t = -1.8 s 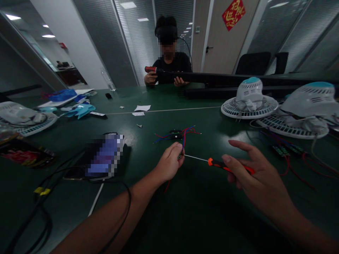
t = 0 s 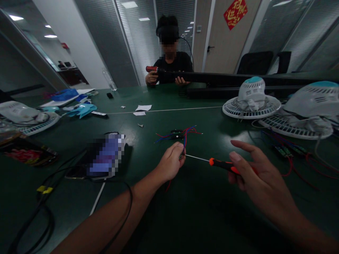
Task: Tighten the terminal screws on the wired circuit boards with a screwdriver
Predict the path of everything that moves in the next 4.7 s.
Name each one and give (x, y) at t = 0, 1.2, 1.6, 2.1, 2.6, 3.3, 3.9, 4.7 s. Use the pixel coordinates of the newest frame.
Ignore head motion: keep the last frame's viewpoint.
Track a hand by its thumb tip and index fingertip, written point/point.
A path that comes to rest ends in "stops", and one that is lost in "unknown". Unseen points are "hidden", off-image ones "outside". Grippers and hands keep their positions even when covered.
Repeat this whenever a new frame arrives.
right hand: (227, 152)/(228, 143) (225, 154)/(229, 143) (224, 157)/(233, 142) (225, 155)/(227, 143) (223, 158)/(231, 142) (223, 155)/(228, 143) stops

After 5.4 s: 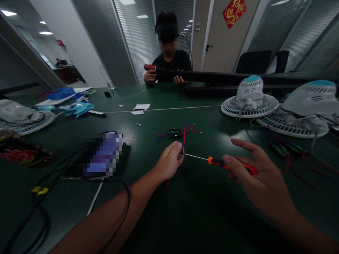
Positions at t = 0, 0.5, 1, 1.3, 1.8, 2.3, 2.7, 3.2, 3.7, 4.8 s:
right hand: (222, 153)/(228, 142) (230, 149)/(224, 145) (223, 154)/(226, 143) (222, 154)/(227, 142) (227, 152)/(225, 142) (222, 156)/(228, 142) (229, 150)/(227, 141) (222, 155)/(229, 142) (230, 151)/(226, 142) (228, 151)/(225, 142)

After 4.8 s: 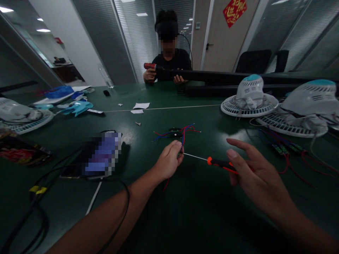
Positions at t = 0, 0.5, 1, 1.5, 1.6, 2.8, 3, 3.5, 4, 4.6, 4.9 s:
right hand: (227, 150)/(224, 142) (222, 155)/(228, 141) (221, 155)/(229, 141) (223, 153)/(224, 142) (222, 153)/(225, 142) (222, 154)/(225, 141) (220, 155)/(226, 141) (220, 155)/(228, 141) (222, 153)/(224, 142) (221, 156)/(228, 140) (220, 157)/(228, 141)

